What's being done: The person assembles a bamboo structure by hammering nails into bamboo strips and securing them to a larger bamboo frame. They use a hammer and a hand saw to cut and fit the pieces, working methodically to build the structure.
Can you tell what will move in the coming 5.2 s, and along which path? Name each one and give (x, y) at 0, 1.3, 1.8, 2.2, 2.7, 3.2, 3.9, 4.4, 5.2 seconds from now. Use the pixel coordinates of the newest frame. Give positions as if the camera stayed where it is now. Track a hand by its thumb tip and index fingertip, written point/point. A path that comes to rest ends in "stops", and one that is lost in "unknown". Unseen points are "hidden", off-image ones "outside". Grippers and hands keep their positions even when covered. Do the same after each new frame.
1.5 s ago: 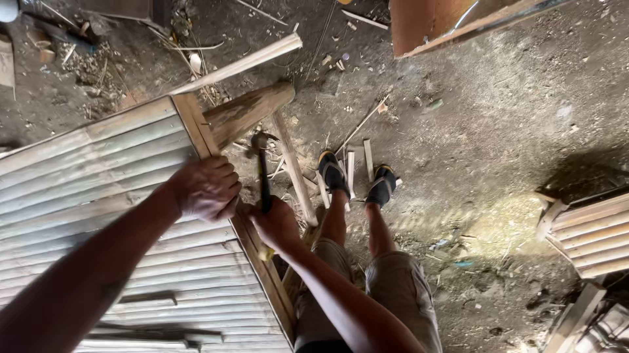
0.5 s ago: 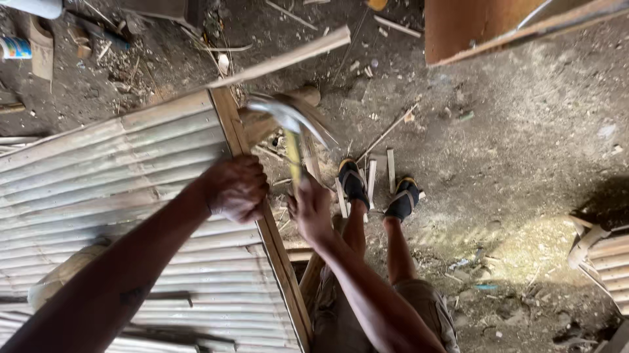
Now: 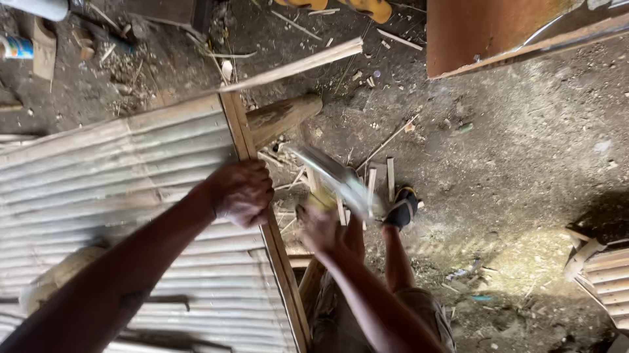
claw hammer with yellow and black handle: (322, 194) (356, 194) (343, 198) (169, 255) (160, 271) (301, 172) (316, 160) (328, 155) (362, 148)
left hand: (260, 214)/(243, 200) (258, 151)/(232, 154) (265, 137)/(252, 137) (75, 277)/(66, 271) (70, 292)/(73, 286) (210, 119)/(220, 120) (242, 130)/(249, 127) (248, 121)/(247, 120) (224, 153)/(202, 125)
right hand: (316, 194)/(307, 194) (365, 224)/(355, 231) (348, 230)/(343, 235) (193, 288)/(213, 282) (183, 305)/(201, 302) (300, 209)/(298, 216) (321, 191)/(305, 202) (330, 195)/(320, 203) (337, 177)/(326, 209)

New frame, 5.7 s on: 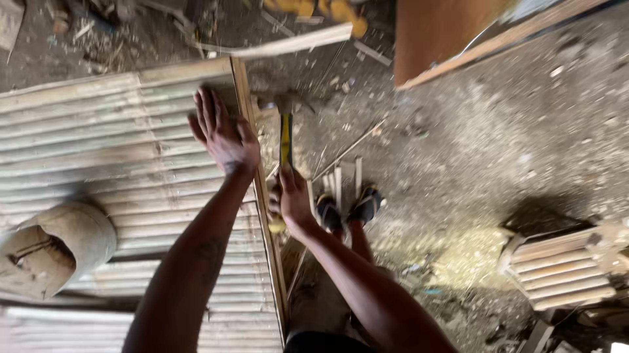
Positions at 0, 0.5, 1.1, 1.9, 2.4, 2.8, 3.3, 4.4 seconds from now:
claw hammer with yellow and black handle: (285, 145) (221, 218) (225, 237) (280, 244) (315, 215) (339, 212) (334, 212) (317, 198)
left hand: (235, 117)/(212, 92) (70, 202)/(55, 198) (159, 215)/(164, 211) (162, 237)/(137, 226) (268, 172)/(275, 172) (265, 184)/(264, 186) (267, 182)/(267, 182) (285, 251)/(271, 242)
right hand: (286, 168)/(280, 186) (237, 240)/(251, 242) (239, 254)/(251, 270) (290, 263)/(297, 283) (312, 231)/(301, 251) (340, 232)/(329, 251) (326, 230)/(311, 248) (327, 239)/(309, 238)

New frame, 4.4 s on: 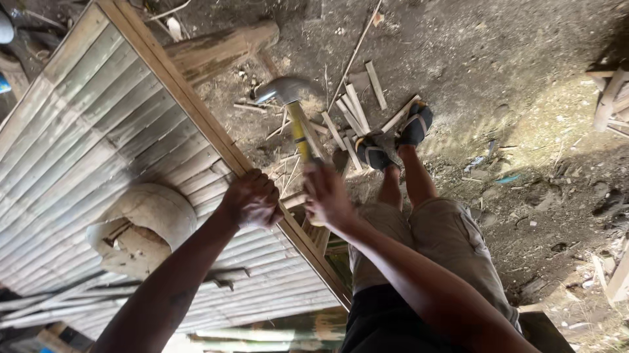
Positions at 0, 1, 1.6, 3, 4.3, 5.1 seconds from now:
claw hammer with yellow and black handle: (300, 135) (299, 156) (250, 228) (329, 219) (412, 206) (356, 223)
left hand: (284, 204)/(265, 199) (265, 195)/(266, 189) (173, 202)/(164, 198) (278, 205)/(281, 205) (301, 256)/(293, 255) (300, 259)/(294, 254)
right hand: (326, 176)/(309, 181) (305, 179)/(310, 194) (270, 246)/(282, 253) (335, 243)/(331, 251) (386, 239)/(375, 250) (358, 238)/(349, 253)

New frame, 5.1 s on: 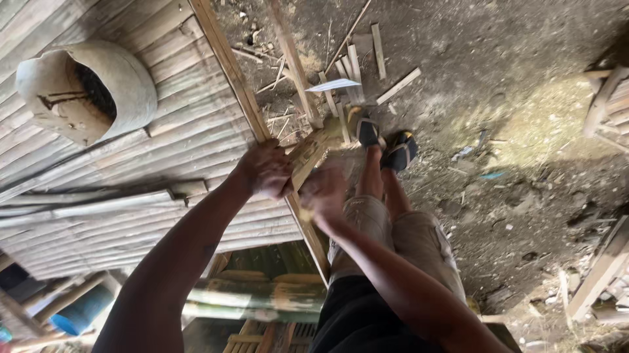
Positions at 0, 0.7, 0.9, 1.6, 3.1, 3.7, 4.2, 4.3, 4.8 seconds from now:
claw hammer with yellow and black handle: (334, 132) (283, 127) (231, 125) (280, 141) (337, 210) (363, 196) (330, 216) (332, 188) (377, 184)
left hand: (267, 185)/(262, 177) (235, 129)/(236, 120) (100, 78)/(106, 78) (93, 90)/(78, 89) (288, 181)/(289, 179) (320, 233)/(319, 239) (321, 234)/(319, 244) (321, 234)/(321, 243) (320, 232)/(317, 232)
right hand: (334, 150)/(322, 167) (294, 162)/(299, 176) (253, 151)/(260, 155) (295, 169)/(302, 184) (341, 232)/(339, 243) (359, 224)/(353, 234) (351, 227)/(348, 222) (342, 217)/(335, 222) (355, 219)/(346, 225)

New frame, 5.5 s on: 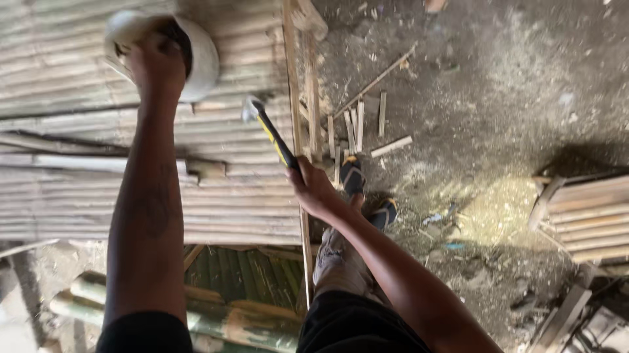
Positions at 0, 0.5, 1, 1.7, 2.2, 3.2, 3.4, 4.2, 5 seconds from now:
claw hammer with yellow and black handle: (276, 143) (296, 148) (349, 205) (352, 240) (334, 245) (361, 230) (320, 251) (343, 201) (256, 145)
left hand: (173, 45)/(166, 38) (180, 45)/(164, 43) (272, 138)/(275, 142) (304, 216)/(303, 222) (310, 222)/(310, 231) (310, 226)/(306, 237) (310, 229)/(307, 238) (301, 231)/(296, 228) (277, 33)/(278, 31)
right hand: (288, 168)/(288, 172) (307, 168)/(306, 168) (351, 237)/(348, 240) (355, 275)/(346, 285) (347, 280)/(339, 294) (352, 263)/(340, 285) (330, 278)/(323, 286) (348, 261)/(349, 246) outside

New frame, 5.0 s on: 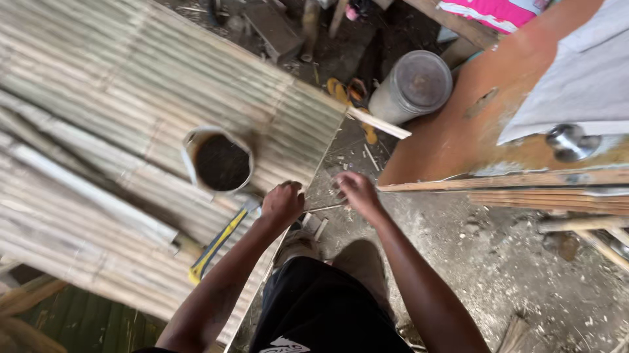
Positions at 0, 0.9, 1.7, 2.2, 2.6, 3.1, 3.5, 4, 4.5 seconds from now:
hand saw with black and orange handle: (369, 69) (371, 41) (350, 18) outside (314, 25) (387, 73) (392, 60) (393, 49) (393, 49)
left hand: (301, 195)/(300, 190) (360, 80)/(355, 74) (347, 60)/(338, 58) (326, 4)/outside (311, 94)/(296, 100) (367, 106)/(366, 115) stops
right hand: (337, 178)/(333, 179) (359, 89)/(358, 88) (348, 63)/(350, 58) outside (350, 25)/(349, 21) (390, 43)/(390, 40) (417, 10)/(403, 19) outside/(412, 4) outside/(417, 1)

